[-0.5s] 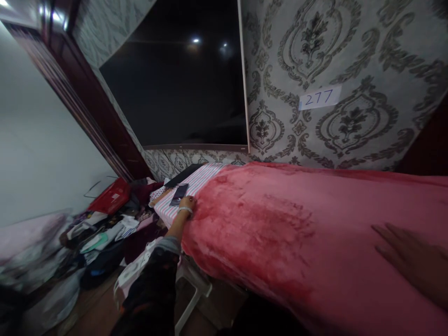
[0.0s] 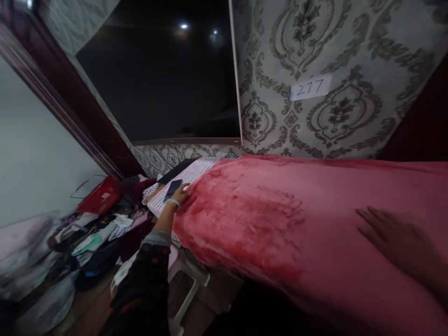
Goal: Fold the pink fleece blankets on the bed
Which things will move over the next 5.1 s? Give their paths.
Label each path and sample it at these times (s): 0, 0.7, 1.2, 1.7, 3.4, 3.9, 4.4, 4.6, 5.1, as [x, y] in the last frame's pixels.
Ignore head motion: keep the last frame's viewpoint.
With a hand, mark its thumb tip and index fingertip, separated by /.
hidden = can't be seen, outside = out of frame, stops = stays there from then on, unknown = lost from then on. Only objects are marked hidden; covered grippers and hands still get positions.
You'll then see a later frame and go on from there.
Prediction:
pink fleece blanket: [315, 229] [322, 226] [346, 231] [349, 233] [320, 227] [311, 235] [311, 230] [305, 222] [313, 213]

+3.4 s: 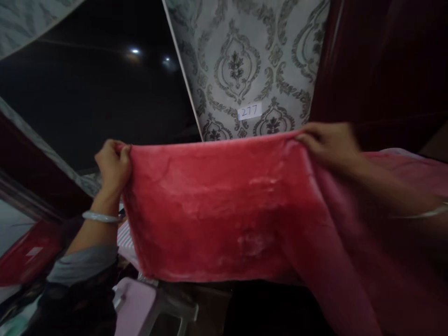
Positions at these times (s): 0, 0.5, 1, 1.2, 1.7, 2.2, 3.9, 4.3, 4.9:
pink fleece blanket: [280, 219] [279, 229] [277, 224] [271, 218] [275, 209] [266, 213] [264, 214] [252, 213] [260, 216]
right hand: [296, 135]/[292, 139] [262, 175]/[261, 180] unknown

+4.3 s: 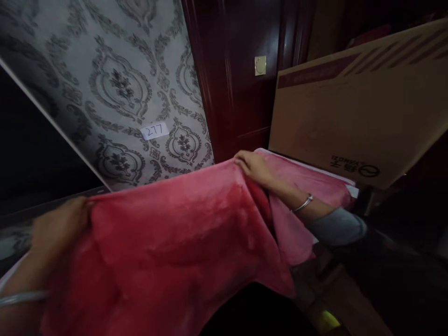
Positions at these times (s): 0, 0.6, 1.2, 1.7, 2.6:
pink fleece blanket: [189, 238] [200, 235] [197, 224] [196, 228] [211, 227]
right hand: [236, 160]/[235, 163] [234, 192]/[232, 193] [299, 263]/[295, 261] [319, 246]/[316, 241] [355, 109]/[359, 108]

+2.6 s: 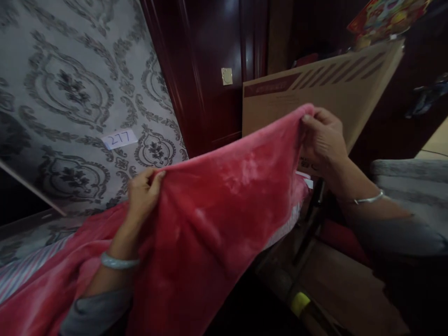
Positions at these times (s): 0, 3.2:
left hand: [164, 174]/[165, 179] [179, 225]/[181, 226]
right hand: [299, 120]/[301, 119] [270, 199]/[279, 204]

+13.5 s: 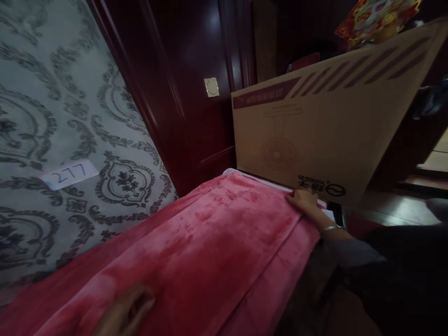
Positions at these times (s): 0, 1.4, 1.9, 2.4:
pink fleece blanket: [178, 271] [199, 243] [202, 244] [186, 252]
left hand: [148, 304]/[151, 297] [162, 226]/[161, 230] [163, 223]/[161, 233] [224, 282]/[223, 271]
right hand: [287, 195]/[291, 198] [235, 175]/[233, 172] [267, 183]/[266, 182] [291, 192]/[291, 193]

